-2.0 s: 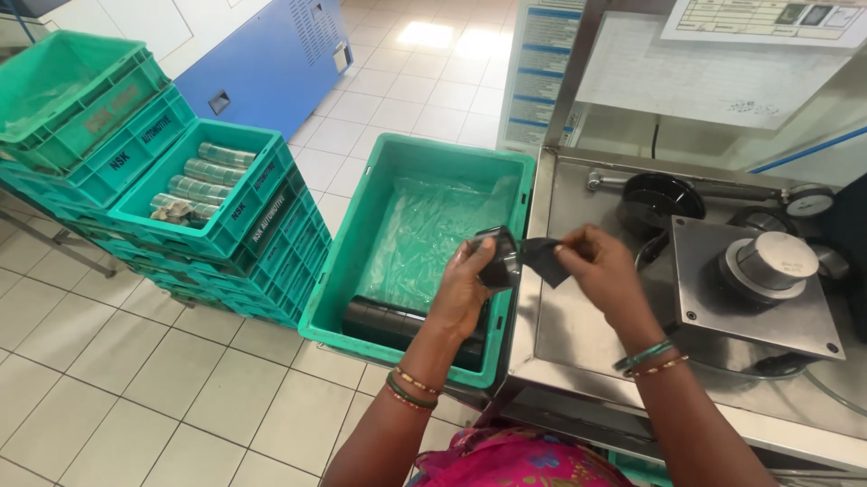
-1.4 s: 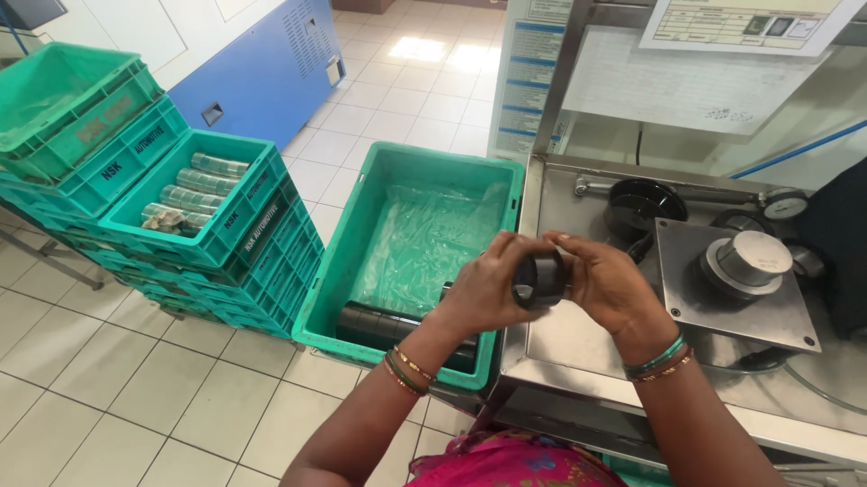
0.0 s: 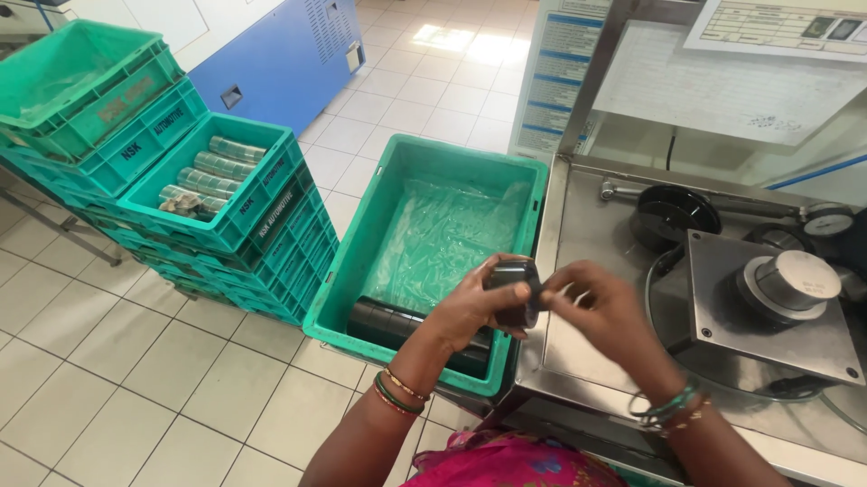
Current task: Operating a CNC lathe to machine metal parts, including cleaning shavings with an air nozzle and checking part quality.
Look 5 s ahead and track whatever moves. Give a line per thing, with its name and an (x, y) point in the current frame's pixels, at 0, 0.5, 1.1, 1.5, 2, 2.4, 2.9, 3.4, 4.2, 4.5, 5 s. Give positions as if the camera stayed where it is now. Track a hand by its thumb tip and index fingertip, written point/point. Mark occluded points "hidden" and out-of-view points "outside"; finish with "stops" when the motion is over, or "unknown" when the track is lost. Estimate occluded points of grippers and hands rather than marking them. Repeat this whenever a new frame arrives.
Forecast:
glossy black ring: (513, 294) (517, 300) (514, 298) (522, 295) (539, 304) (525, 303) (414, 283) (449, 301) (526, 305) hidden hidden
black sandpaper piece: (543, 296) (545, 278) (590, 305) (563, 285) (573, 303) (579, 299) (585, 295) (590, 278) (606, 256) (606, 256) hidden
left hand: (525, 290)/(529, 267) (518, 272)/(533, 274) (520, 278)/(518, 272) (530, 277)/(510, 267) (550, 348)/(551, 274) (530, 282)/(532, 281) (437, 286)/(426, 262) (466, 301)/(451, 283) (604, 358)/(604, 333) outside outside
right hand: (546, 301)/(550, 294) (567, 299)/(558, 270) (595, 306)/(587, 284) (579, 311)/(581, 293) (571, 275)/(546, 265) (547, 291)/(538, 266) (619, 267)/(584, 274) (605, 262)/(591, 257) outside outside outside

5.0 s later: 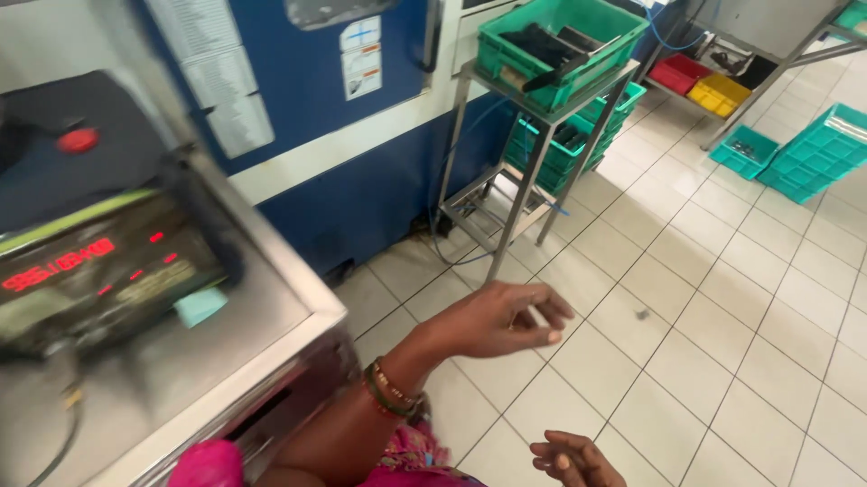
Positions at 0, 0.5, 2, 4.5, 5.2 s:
air gun with blue hose: (553, 76) (553, 76) (378, 98) (203, 44) (300, 85)
blue sliding lathe door: (325, 68) (325, 68) (325, 68) outside outside
left hand: (555, 340)/(561, 320) (583, 184)/(581, 173) (386, 114)/(376, 128) (227, 65)/(202, 67) (315, 100)/(300, 107)
right hand: (561, 452)/(553, 439) (658, 352)/(652, 347) (554, 67)/(554, 62) (520, 56)/(498, 65) (329, 24)/(310, 32)

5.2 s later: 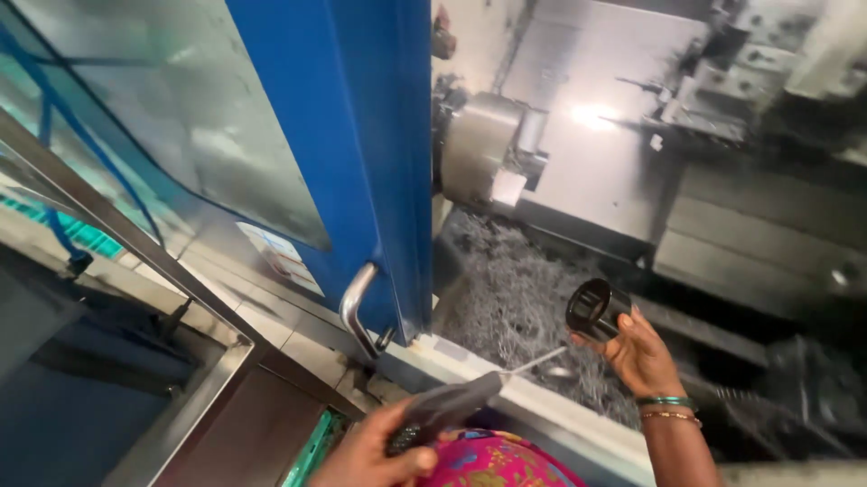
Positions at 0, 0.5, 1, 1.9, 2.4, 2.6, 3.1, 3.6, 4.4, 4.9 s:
air gun with blue hose: (450, 405) (470, 340) (469, 347) (488, 323) (534, 207) (546, 249) (536, 229) (536, 230) (542, 270) (506, 157)
thick black ring blank: (597, 310) (591, 197) (554, 130) (568, 129) (648, 200) (660, 229) (666, 232) (676, 248) (686, 254) (668, 259)
machined black ring: (534, 169) (534, 169) (524, 164) (530, 168) (603, 244) (615, 266) (621, 264) (633, 281) (641, 283) (628, 290)
left hand: (430, 450)/(440, 411) (487, 383)/(473, 369) (486, 378)/(469, 372) (504, 343)/(488, 351) (553, 228)/(522, 221) (562, 278)/(541, 276) (555, 252)/(528, 249) (558, 250)/(529, 243) (566, 288)/(540, 295) (524, 163)/(504, 192)
right hand: (622, 316)/(601, 294) (621, 181)/(577, 191) (592, 122)/(541, 125) (606, 119)/(558, 123) (693, 192)/(642, 185) (704, 221)/(655, 214) (712, 225)/(662, 217) (721, 241)/(669, 240) (736, 248)/(674, 242) (715, 250)/(665, 244)

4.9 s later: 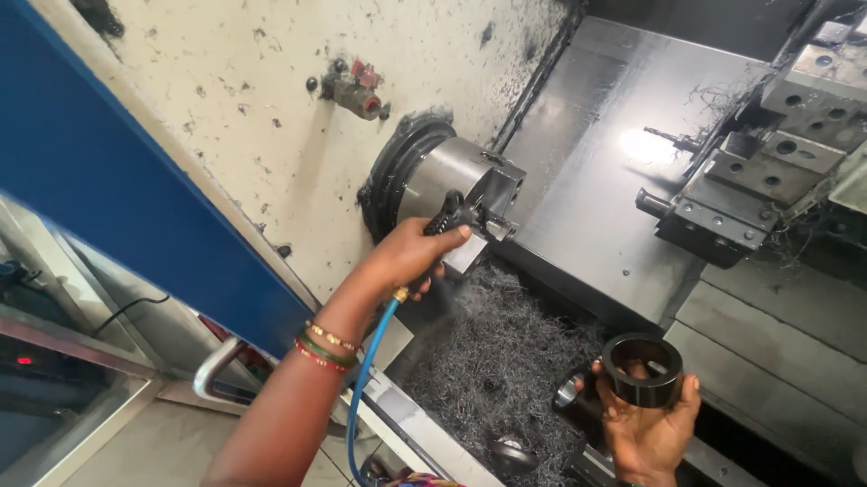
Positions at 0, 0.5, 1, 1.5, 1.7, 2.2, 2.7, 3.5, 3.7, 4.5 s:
air gun with blue hose: (454, 219) (432, 302) (451, 304) (433, 232) (430, 235) (467, 320) (248, 414) (239, 412) (243, 410) (244, 418)
thick black ring blank: (642, 369) (636, 372) (631, 374) (622, 377) (626, 376) (608, 367) (565, 297) (532, 255) stops
machined black ring: (576, 399) (572, 404) (572, 405) (567, 408) (571, 409) (561, 402) (550, 336) (525, 293) stops
left hand: (469, 233)/(448, 257) (445, 331)/(425, 334) (486, 323)/(463, 321) (453, 232)/(432, 261) (452, 237)/(432, 264) (478, 361)/(462, 344) (272, 423)/(253, 389) (251, 385)/(249, 368) (262, 383)/(255, 368) (261, 391)/(258, 377)
right hand: (699, 377)/(645, 348) (691, 377)/(639, 350) (684, 378)/(631, 353) (675, 385)/(615, 360) (679, 386)/(621, 359) (658, 368)/(606, 346) (595, 300)/(573, 292) (543, 261)/(542, 244) stops

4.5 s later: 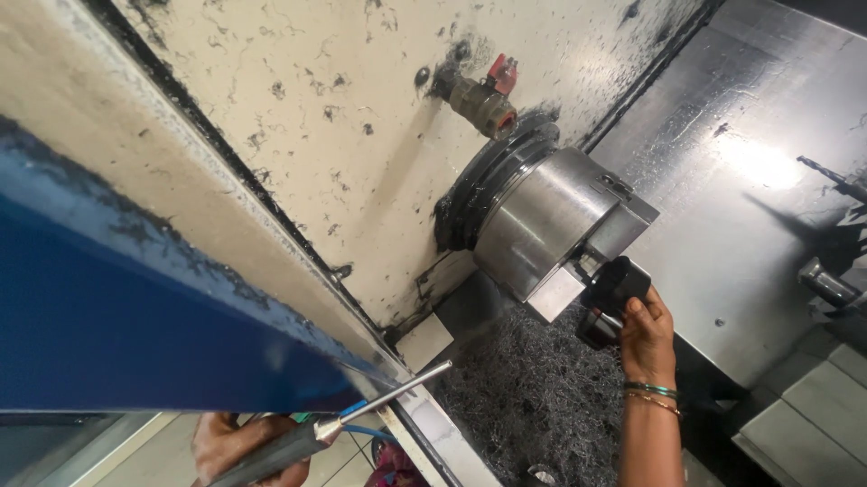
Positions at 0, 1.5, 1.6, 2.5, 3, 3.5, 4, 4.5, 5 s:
air gun with blue hose: (282, 452) (416, 420) (416, 426) (403, 413) (446, 373) (488, 334) (400, 411) (462, 427) (512, 378)
thick black ring blank: (618, 287) (617, 434) (621, 447) (640, 478) outside outside (635, 477) (658, 424) (682, 413)
machined black ring: (599, 329) (588, 470) (590, 482) outside outside outside outside (599, 459) (621, 442)
left hand: (304, 429)/(301, 415) (420, 448)/(405, 421) (414, 454)/(400, 425) (570, 257)/(569, 262) (552, 279)/(554, 287) (495, 351)/(482, 332) (373, 476)/(350, 439) (448, 461)/(437, 433) (525, 434)/(504, 393)
right hand: (629, 299)/(629, 272) (642, 465)/(624, 427) (648, 478)/(628, 438) unknown

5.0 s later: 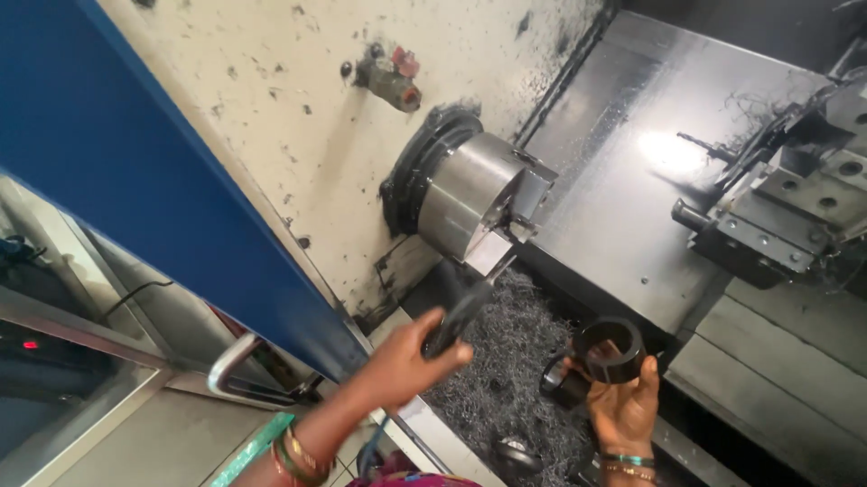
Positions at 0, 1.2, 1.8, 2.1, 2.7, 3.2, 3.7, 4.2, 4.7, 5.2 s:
air gun with blue hose: (458, 317) (506, 315) (300, 393) (256, 371) (255, 375) stops
thick black ring blank: (610, 349) (615, 392) (578, 317) (555, 262) (546, 249) (548, 246) (552, 251) (553, 245) (551, 247) (544, 238)
machined black ring: (564, 383) (572, 420) (563, 350) (541, 304) (537, 291) (545, 294) (542, 301) (539, 289) (543, 296) (548, 301)
left hand: (468, 356)/(455, 337) (506, 354)/(487, 316) (324, 418)/(324, 391) (271, 378)/(261, 352) (265, 367)/(267, 353) (275, 379)/(274, 364) (274, 362)/(276, 350) (276, 371)/(284, 355) (278, 378)/(287, 364) (274, 381)/(274, 357)
right hand: (655, 364)/(606, 331) (658, 404)/(613, 374) (603, 320)/(590, 309) (570, 270)/(561, 252) (552, 255)/(552, 241) (547, 250)/(565, 243) (555, 255)/(568, 251) (561, 249)/(558, 237) (551, 249)/(567, 244) (549, 244)/(559, 240)

